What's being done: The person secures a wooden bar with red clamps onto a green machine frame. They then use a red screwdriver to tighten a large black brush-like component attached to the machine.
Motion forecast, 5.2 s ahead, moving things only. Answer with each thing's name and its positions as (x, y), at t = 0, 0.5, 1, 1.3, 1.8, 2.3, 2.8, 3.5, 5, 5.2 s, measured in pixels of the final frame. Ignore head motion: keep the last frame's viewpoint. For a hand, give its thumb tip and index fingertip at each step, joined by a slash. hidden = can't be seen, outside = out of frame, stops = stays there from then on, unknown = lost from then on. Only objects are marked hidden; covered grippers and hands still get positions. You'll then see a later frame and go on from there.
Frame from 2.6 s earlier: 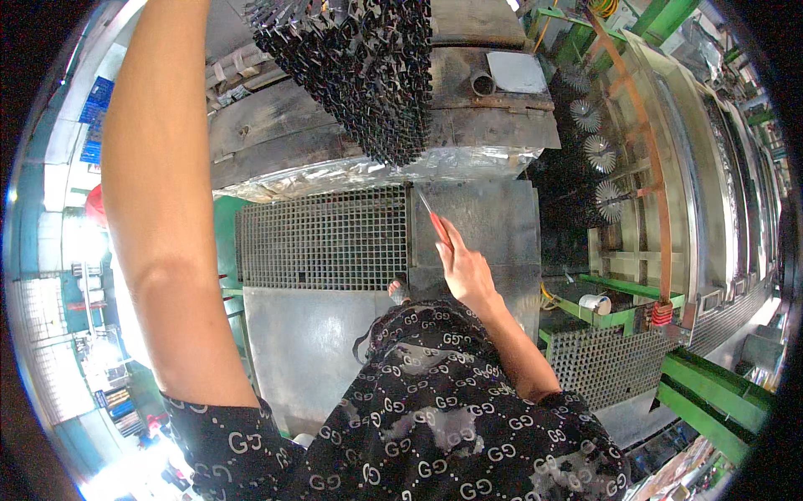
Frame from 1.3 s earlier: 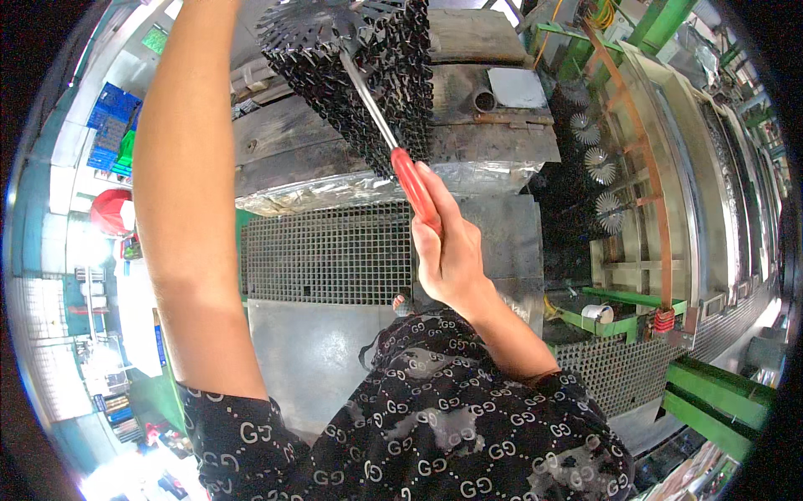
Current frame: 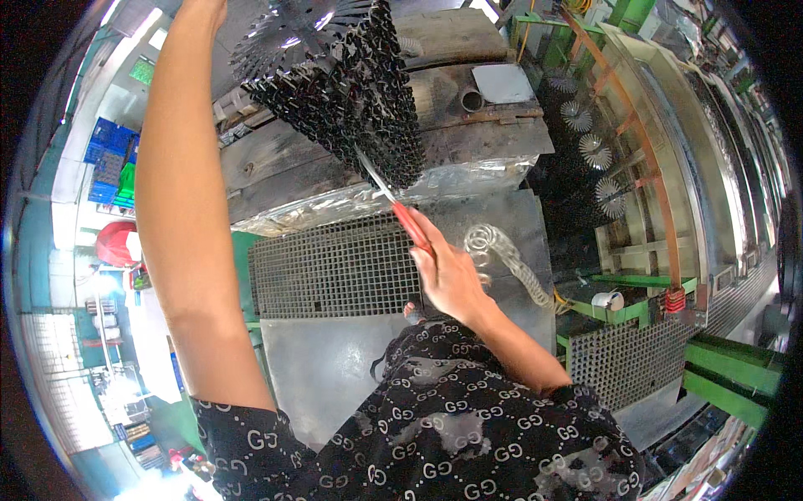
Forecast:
red-handled air blow gun: (403, 214) (433, 238) (396, 200) (437, 236) (391, 186) (382, 192) (408, 216) (392, 192) (405, 196) (436, 235)
round rack of black parts: (348, 88) (344, 88) (343, 102) (349, 94) (342, 95) (342, 94) (338, 100) (342, 102) stops
right hand: (422, 251)/(425, 210) (429, 254)/(432, 219) (415, 241)/(420, 200) (434, 251)/(437, 221) (411, 236)/(415, 190) (400, 236)/(405, 185) (424, 249)/(428, 212) (404, 245)/(410, 195) (416, 239)/(424, 198) (441, 263)/(446, 233)

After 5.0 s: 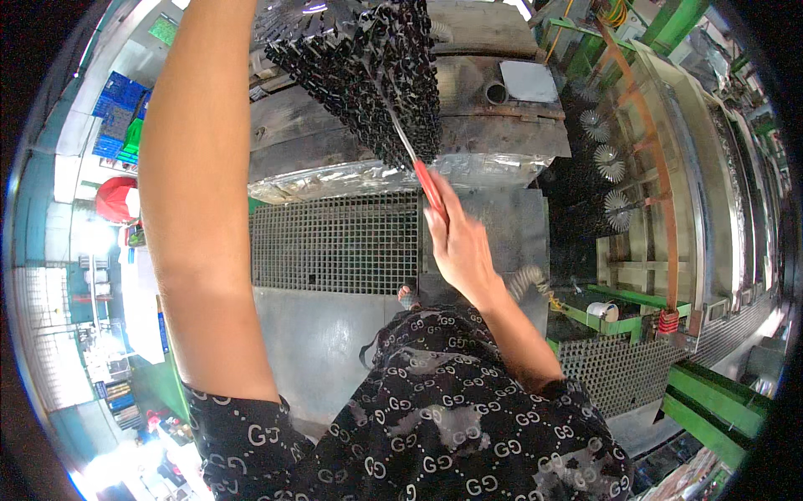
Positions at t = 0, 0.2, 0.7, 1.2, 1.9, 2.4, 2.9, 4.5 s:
red-handled air blow gun: (423, 175) (447, 220) (437, 206) (396, 160) (442, 223) (395, 172) (411, 180) (406, 162)
right hand: (429, 221)/(442, 181) (448, 249)/(457, 219) (442, 234)/(448, 201) (410, 214)/(421, 158) (437, 235)/(443, 209) (414, 219)/(422, 179) (424, 224)/(433, 181) (415, 214)/(425, 167)

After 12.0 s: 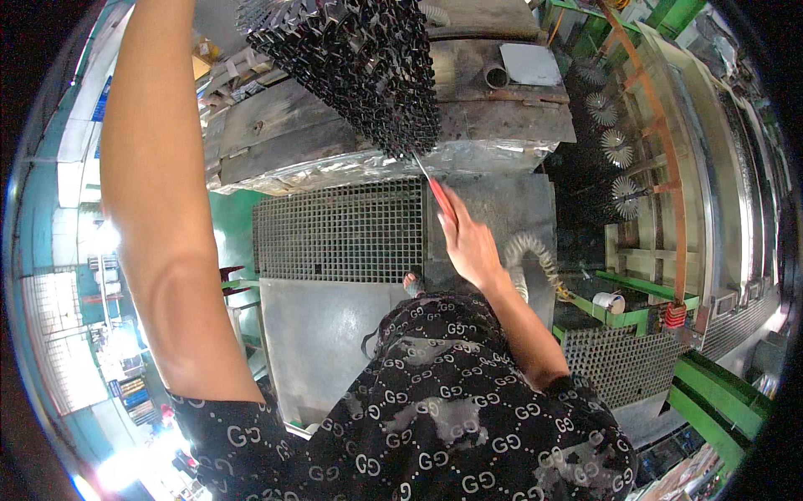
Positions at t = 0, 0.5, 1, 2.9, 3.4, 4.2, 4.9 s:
red-handled air blow gun: (437, 192) (380, 136) (389, 160) (396, 159) (373, 132) (393, 149) (439, 205)
round rack of black parts: hidden hidden (356, 62) (353, 43) (361, 41) (360, 52) (356, 59)
right hand: (443, 223)/(448, 191) (392, 195)/(403, 141) (398, 214)/(412, 154) (409, 205)/(420, 162) (397, 194)/(410, 137) (409, 202)/(420, 151) (435, 226)/(444, 191)

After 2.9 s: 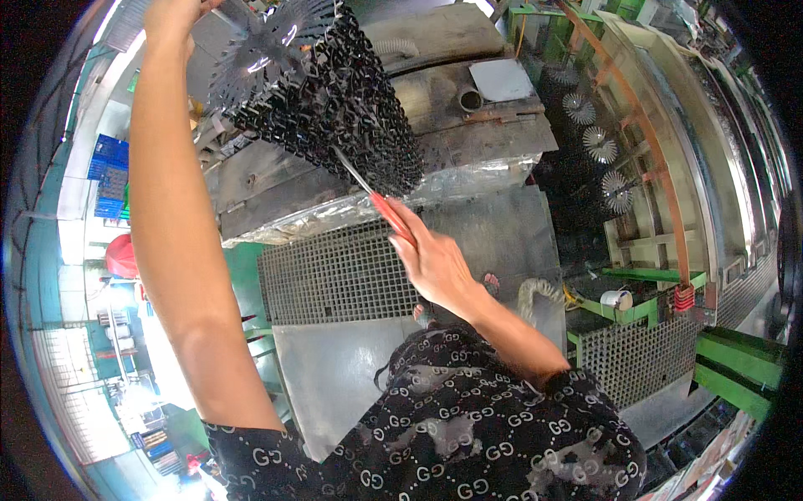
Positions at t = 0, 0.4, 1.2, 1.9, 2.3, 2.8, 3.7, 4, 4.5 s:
red-handled air blow gun: (383, 207) (356, 187) (378, 199) (430, 242) (446, 252) (415, 229) (435, 239) (416, 203) (433, 232)
round rack of black parts: (326, 98) (333, 95) (334, 105) (332, 113) (332, 110) (326, 113) (318, 118) (312, 123) (297, 114)
right hand: (401, 249)/(405, 206) (386, 243)/(391, 188) (399, 247)/(403, 197) (429, 263)/(434, 228) (438, 262)/(442, 232) (421, 252)/(423, 219) (447, 255)/(444, 229) (431, 239)/(434, 207) (431, 234)/(443, 207)

